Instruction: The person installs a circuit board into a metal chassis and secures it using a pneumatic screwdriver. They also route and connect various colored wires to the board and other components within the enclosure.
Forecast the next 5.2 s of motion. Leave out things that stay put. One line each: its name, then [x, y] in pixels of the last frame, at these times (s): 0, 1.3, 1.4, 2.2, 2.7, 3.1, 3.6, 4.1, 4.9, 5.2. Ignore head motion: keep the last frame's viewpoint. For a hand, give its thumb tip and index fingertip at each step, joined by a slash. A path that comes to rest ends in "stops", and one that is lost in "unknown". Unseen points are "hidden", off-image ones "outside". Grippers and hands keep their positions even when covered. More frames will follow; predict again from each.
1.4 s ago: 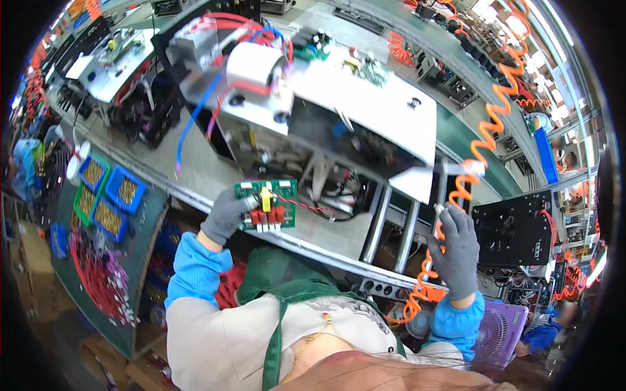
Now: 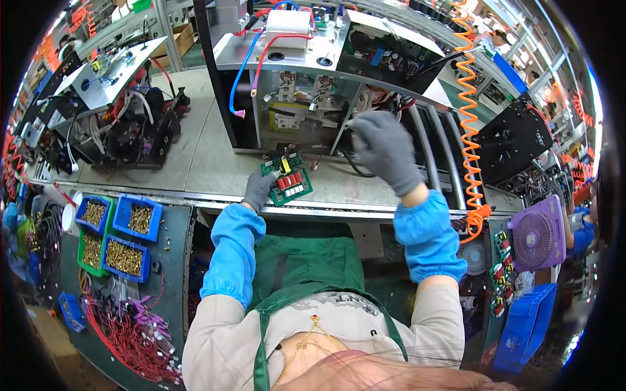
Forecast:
green circuit board with red capacitors: [287, 179] [270, 136] [278, 135] [306, 98] [316, 98] [315, 106] [311, 105] [314, 108] [313, 108] [308, 103]
left hand: [277, 173]/[279, 167] [252, 122]/[258, 115] [260, 123]/[267, 115] [286, 79]/[290, 76] [300, 76]/[302, 73] [296, 86]/[297, 86] [293, 93]/[293, 88] [267, 92]/[285, 93] [286, 95]/[296, 94] [275, 93]/[280, 86]
right hand: [360, 136]/[357, 125] [362, 141]/[358, 132] [359, 140]/[356, 125] [346, 79]/[334, 84] [353, 91]/[344, 92] [356, 96]/[345, 95] [321, 121]/[327, 103] [319, 126]/[330, 99] [320, 124]/[330, 90] [316, 115]/[329, 99]

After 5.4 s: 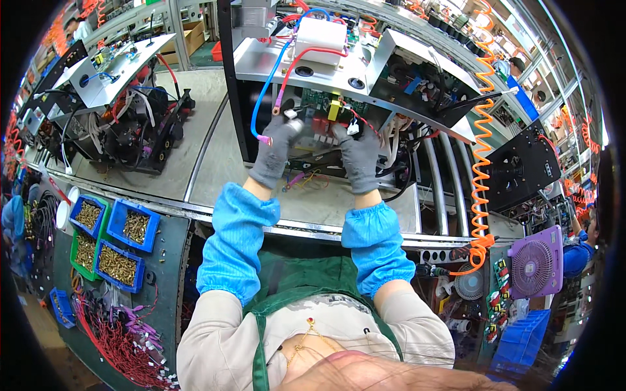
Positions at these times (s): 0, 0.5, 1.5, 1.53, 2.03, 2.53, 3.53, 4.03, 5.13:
thick red cable with ring terminal: [290, 67] [290, 67] [290, 67] [290, 67] [290, 67] [290, 67] [290, 67] [290, 67] [315, 51]
left hand: [297, 125]/[300, 111] [311, 111]/[298, 108] [340, 123]/[304, 107] [339, 123]/[304, 107] [337, 118]/[301, 107] [333, 122]/[310, 112] [333, 119]/[316, 109] [332, 126]/[315, 115] [301, 99]/[300, 92]
right hand: [334, 126]/[346, 120] [341, 120]/[353, 116] [343, 153]/[349, 153] [345, 153]/[349, 154] [355, 162]/[355, 162] [355, 148]/[356, 134] [350, 131]/[367, 110] [334, 166]/[335, 145] [321, 42]/[319, 39]

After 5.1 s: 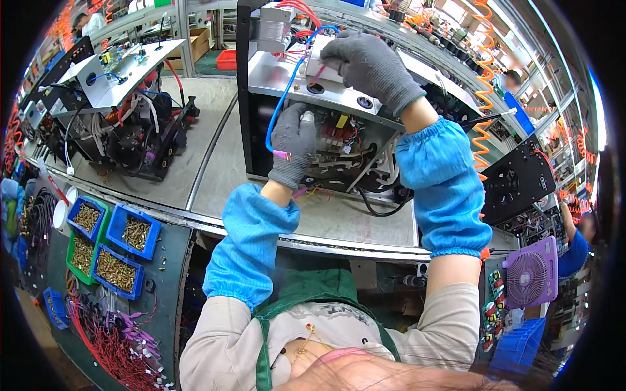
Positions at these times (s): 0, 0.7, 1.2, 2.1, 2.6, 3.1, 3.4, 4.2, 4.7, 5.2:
thick red cable with ring terminal: [324, 67] [316, 73] [314, 85] [330, 80] [325, 80] [319, 81] stops
thick blue cable with ring terminal: [281, 103] [281, 103] [281, 103] [281, 103] [274, 122] [311, 64] [311, 63] [310, 61] [312, 66] [318, 66]
left hand: [307, 115]/[306, 107] [317, 108]/[314, 95] [316, 111]/[307, 108] [306, 119]/[300, 117] [264, 137]/[279, 134] [299, 115]/[301, 104] [304, 115]/[308, 104] [311, 112]/[313, 96] [314, 107]/[309, 105] [307, 115]/[301, 114]
right hand: [330, 59]/[328, 55] [333, 65]/[327, 56] [322, 78]/[321, 69] [334, 159]/[330, 145] [293, 104]/[276, 91] [327, 73]/[327, 71] [324, 67]/[333, 61] [328, 74]/[327, 67] [328, 91]/[323, 83] [330, 83]/[330, 66]

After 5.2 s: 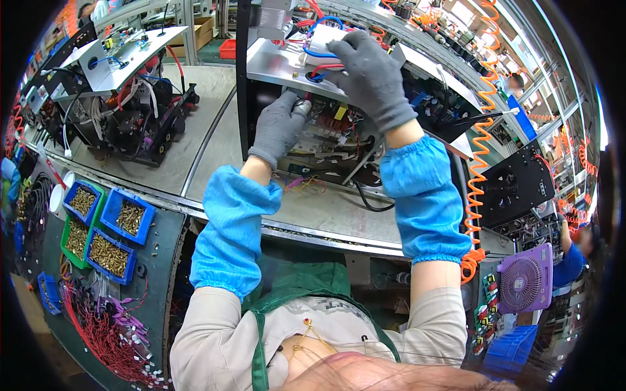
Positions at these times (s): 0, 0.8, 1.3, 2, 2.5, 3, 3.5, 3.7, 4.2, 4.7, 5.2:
thick blue cable with ring terminal: [318, 55] [306, 51] [314, 55] [291, 107] [282, 103] [290, 103] stops
left hand: [306, 104]/[300, 103] [286, 107]/[279, 106] [291, 106]/[285, 114] [285, 132]/[277, 136] [273, 133]/[271, 137] [239, 199]/[241, 195] [322, 160]/[327, 147] [332, 159]/[334, 155] [342, 151]/[339, 150] [267, 193]/[262, 173] [122, 299]/[117, 301]
right hand: [330, 72]/[330, 55] [319, 69]/[316, 45] [316, 69]/[314, 39] [316, 61]/[321, 39] [317, 77]/[327, 58] [342, 178]/[345, 171] [380, 156]/[380, 148] [383, 159]/[384, 152] [370, 151]/[366, 140] [367, 148]/[366, 147] [363, 148]/[367, 148]

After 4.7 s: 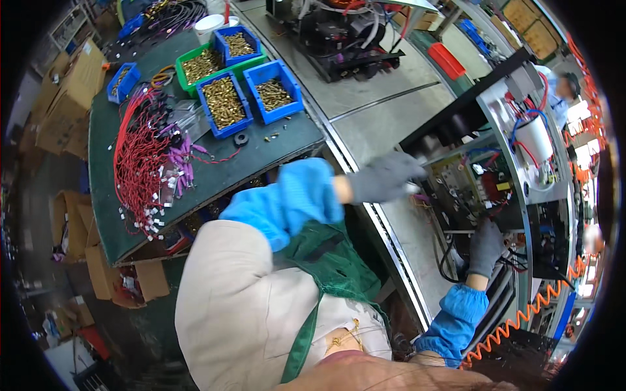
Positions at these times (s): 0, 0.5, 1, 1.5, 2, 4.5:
left hand: [409, 189]/[420, 173] [195, 141]/[187, 138] [245, 147]/[237, 133] [250, 140]/[243, 130] [185, 101]/[194, 82] outside
right hand: [483, 229]/[483, 227] [481, 226]/[483, 229] [480, 229]/[484, 227] [478, 236]/[492, 223] [472, 256]/[478, 243] [455, 247]/[457, 236]

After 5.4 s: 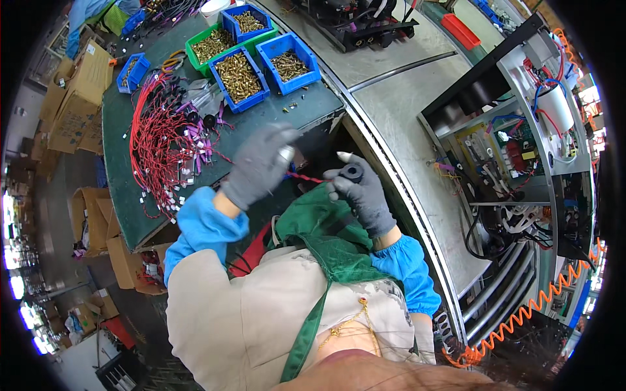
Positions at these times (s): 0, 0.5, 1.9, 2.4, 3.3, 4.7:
black ring coil with thin red lead: [352, 173] [463, 218] [499, 184] [509, 186] hidden hidden
left hand: [292, 152]/[294, 134] [194, 138]/[198, 129] [485, 179]/[486, 180] [496, 186]/[496, 177] [445, 187]/[456, 173] [73, 76]/[78, 70]
right hand: [337, 182]/[341, 156] [448, 236]/[455, 189] [499, 196]/[506, 186] [505, 204]/[515, 193] [507, 206]/[516, 192] [509, 219]/[515, 204]

